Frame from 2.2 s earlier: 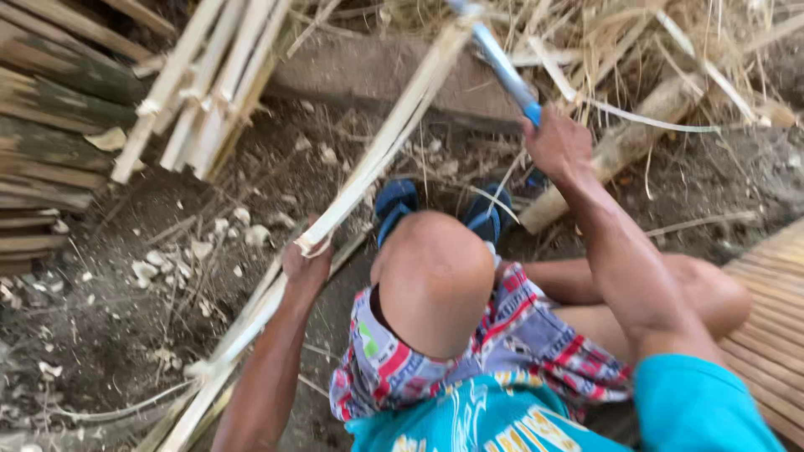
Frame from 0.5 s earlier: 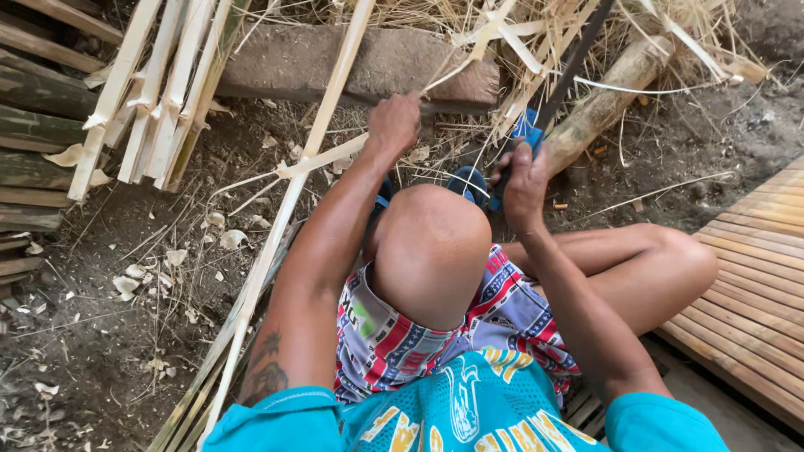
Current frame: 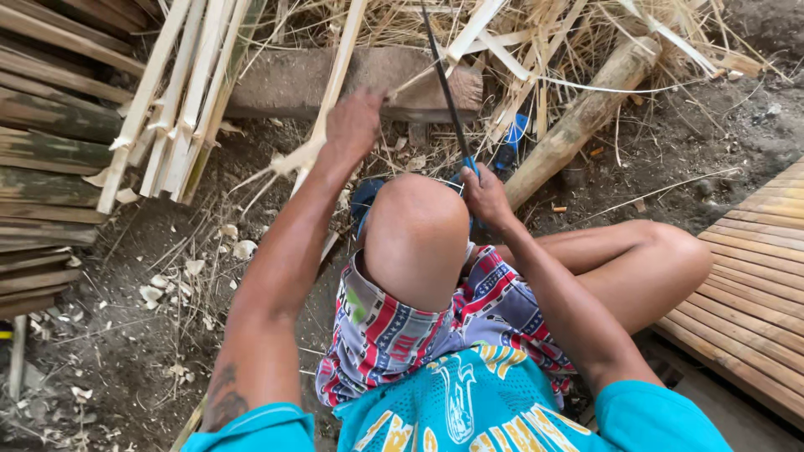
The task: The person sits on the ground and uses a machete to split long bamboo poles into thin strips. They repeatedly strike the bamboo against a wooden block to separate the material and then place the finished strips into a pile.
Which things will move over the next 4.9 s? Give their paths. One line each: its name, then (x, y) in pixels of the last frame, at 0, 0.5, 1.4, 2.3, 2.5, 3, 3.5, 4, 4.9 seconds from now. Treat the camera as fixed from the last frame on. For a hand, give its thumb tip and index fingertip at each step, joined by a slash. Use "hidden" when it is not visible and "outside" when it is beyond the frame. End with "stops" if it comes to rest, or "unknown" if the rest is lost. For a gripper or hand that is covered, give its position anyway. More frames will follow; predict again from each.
machete with blue handle: (447, 94) (471, 133) (424, 95) (375, 108) (402, 72) (485, 29) (373, 119) (512, 19) (400, 71)
long bamboo strip: (327, 113) (327, 113) (308, 160) (321, 198) (312, 184) (306, 199) (314, 190) (311, 200) (319, 186)
thin whitish bamboo offcut: (433, 65) (443, 49) (465, 9) stops
right hand: (464, 168)/(464, 182) (472, 170)/(473, 185) (449, 168)/(461, 171) (418, 155)/(440, 150) (436, 129)/(461, 123) (485, 75)/(504, 86) (433, 149)/(455, 141) (511, 63)/(534, 74) (438, 125)/(462, 126)

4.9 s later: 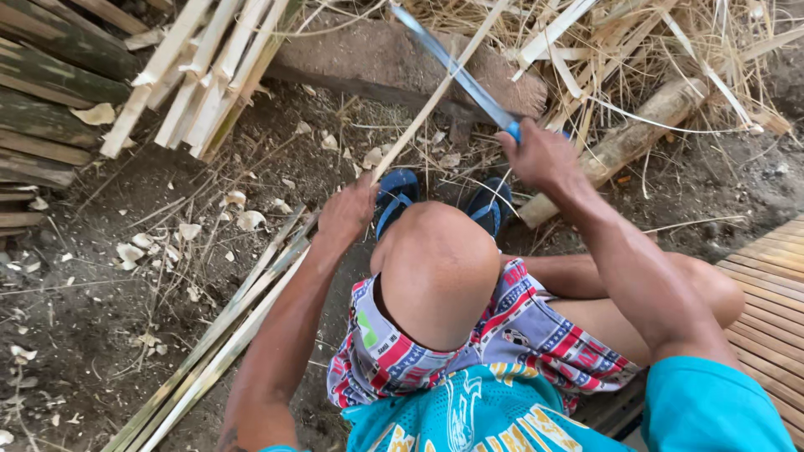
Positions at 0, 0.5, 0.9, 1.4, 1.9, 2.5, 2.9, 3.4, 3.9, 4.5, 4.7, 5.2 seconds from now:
machete with blue handle: (462, 78) (428, 112) (466, 75) (484, 65) (501, 68) (485, 74) (475, 73) (451, 77) (474, 165) (496, 79) (462, 83) (401, 124)
long bamboo strip: (364, 188) (353, 199) (354, 195) (335, 230) (343, 216) (311, 242) (282, 255) (253, 265) (206, 25) (381, 125) (384, 148) (380, 150)
left hand: (373, 188)/(364, 183) (353, 197)/(349, 191) (362, 187)/(360, 196) (352, 209)/(349, 222) (391, 160)/(387, 148) (359, 192)/(354, 179) (381, 188)/(384, 185) (336, 163)/(342, 154) (297, 79)/(290, 57) (373, 164)/(368, 161) (380, 169)/(383, 155) (364, 191)/(363, 194)
right hand: (494, 142)/(515, 146) (493, 151)/(515, 145) (507, 142)/(529, 146) (503, 129)/(519, 137) (514, 121)/(532, 131) (524, 121)/(539, 119) (498, 135)/(516, 133) (481, 131)/(490, 140) (467, 172)/(480, 176) (501, 152)/(508, 150) (496, 153)/(509, 156) (453, 178)/(478, 173)

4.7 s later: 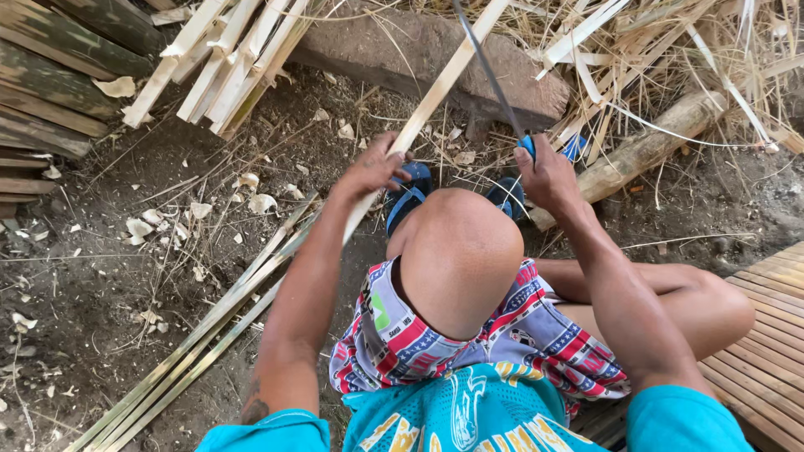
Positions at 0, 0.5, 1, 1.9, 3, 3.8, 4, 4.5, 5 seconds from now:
machete with blue handle: (492, 78) (429, 112) (515, 61) (458, 92) (474, 79) (443, 109) (430, 131) (495, 82) (475, 93)
long bamboo strip: (408, 136) (404, 138) (385, 154) (404, 139) (402, 149) (402, 157) (402, 150) (431, 126) (406, 151)
left hand: (402, 156)/(406, 143) (383, 177)/(382, 180) (358, 206)/(356, 207) (358, 195)/(357, 182) (372, 192)/(362, 191) (383, 191)/(375, 198) (373, 200)/(366, 206) (427, 141)/(428, 146) (383, 196)/(384, 175)
right hand: (519, 150)/(531, 154) (474, 170)/(499, 168) (527, 118)/(548, 120) (487, 153)/(509, 154) (498, 152)/(518, 147) (479, 174)/(501, 171) (490, 164)/(511, 162) (511, 139)/(529, 149) (515, 144)/(533, 145)

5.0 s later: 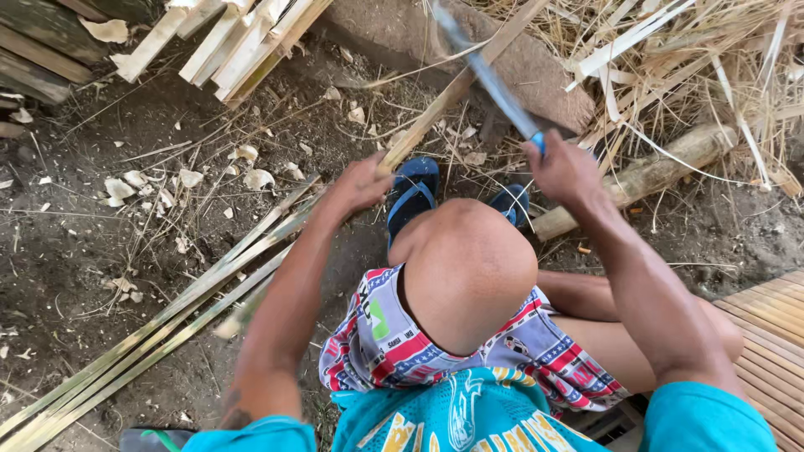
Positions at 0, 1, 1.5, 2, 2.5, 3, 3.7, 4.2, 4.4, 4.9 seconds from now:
machete with blue handle: (494, 85) (434, 151) (415, 151) (590, 61) (491, 76) (538, 76) (441, 142) (407, 154) (475, 81) (448, 124)
long bamboo strip: (412, 138) (383, 159) (400, 150) (379, 169) (385, 161) (413, 141) (379, 180) (382, 179) (381, 179) (372, 192)
left hand: (384, 184)/(387, 161) (367, 178)/(358, 182) (391, 174)/(384, 173) (349, 197)/(342, 194) (357, 189)/(358, 182) (425, 150)/(421, 118) (376, 189)/(369, 184) (396, 166)/(389, 179) (394, 174)/(386, 185) (379, 190)/(372, 198)
right hand: (529, 145)/(546, 147) (517, 167)/(539, 166) (493, 189)/(509, 177) (571, 117)/(586, 127) (518, 156)/(538, 161) (548, 137)/(566, 141) (523, 167)/(541, 164) (483, 176)/(508, 170) (503, 158)/(524, 158) (511, 170)/(534, 165)

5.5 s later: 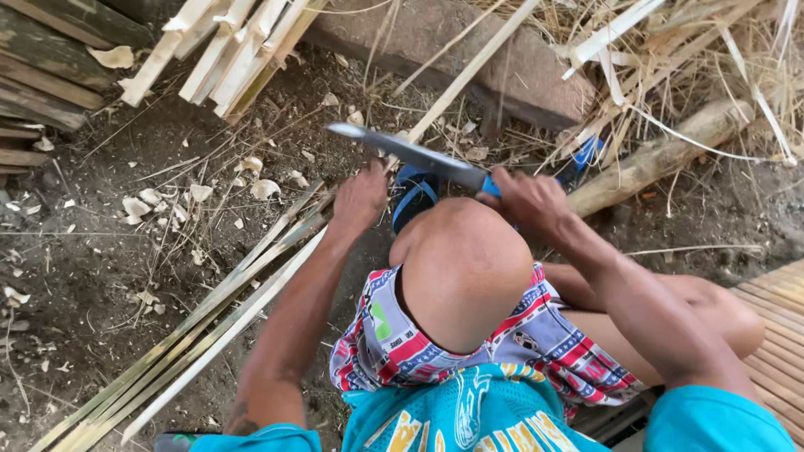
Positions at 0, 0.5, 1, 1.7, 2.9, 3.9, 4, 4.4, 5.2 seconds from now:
machete with blue handle: (417, 156) (572, 51) (429, 136) (433, 120) (506, 82) (539, 62) (450, 116) (535, 61) (581, 66)
long bamboo strip: (364, 195) (350, 201) (368, 193) (388, 179) (375, 195) (359, 209) (365, 200) (355, 214) (356, 225)
left hand: (386, 175)/(376, 170) (364, 198)/(359, 196) (379, 192)/(374, 195) (418, 156)/(416, 163) (397, 184)/(382, 185) (371, 194)/(367, 198) (379, 187)/(378, 198) (375, 186)/(369, 211) (379, 205)/(382, 211)
right hand: (491, 181)/(513, 175) (573, 110)/(591, 119) (508, 163)/(528, 166) (505, 165)/(518, 144) (520, 151)/(542, 151) (569, 127)/(587, 133) (516, 175)/(534, 170) (553, 125)/(573, 133) (592, 117)/(608, 128)

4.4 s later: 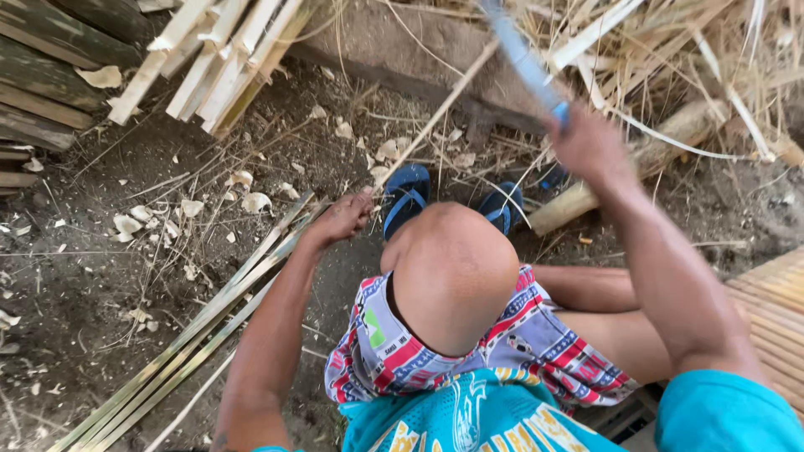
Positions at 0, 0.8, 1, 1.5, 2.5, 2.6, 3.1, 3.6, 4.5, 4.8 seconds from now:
machete with blue handle: (525, 63) (570, 68) (439, 125) (422, 157) (451, 110) (398, 161) (436, 131) (520, 65) (587, 73) (561, 74)
long bamboo strip: (349, 216) (351, 228) (365, 212) (368, 204) (357, 204) (358, 206) (354, 207) (326, 222) (310, 239) (292, 212)
left hand: (370, 188)/(364, 213) (374, 207)/(376, 213) (394, 186)/(392, 201) (388, 189)/(383, 208) (381, 182)/(374, 191) (385, 179)/(377, 185) (376, 184)/(371, 180) (359, 194)/(355, 192) (360, 197)/(345, 179) (356, 146)/(348, 140)
right hand: (543, 125)/(564, 133) (582, 117)/(598, 128) (494, 181)/(512, 182) (510, 162)/(527, 156) (501, 174)/(520, 172) (478, 203)/(492, 194) (507, 178)/(523, 177) (550, 140)/(564, 145) (581, 116)/(573, 133) (549, 140)/(536, 152)

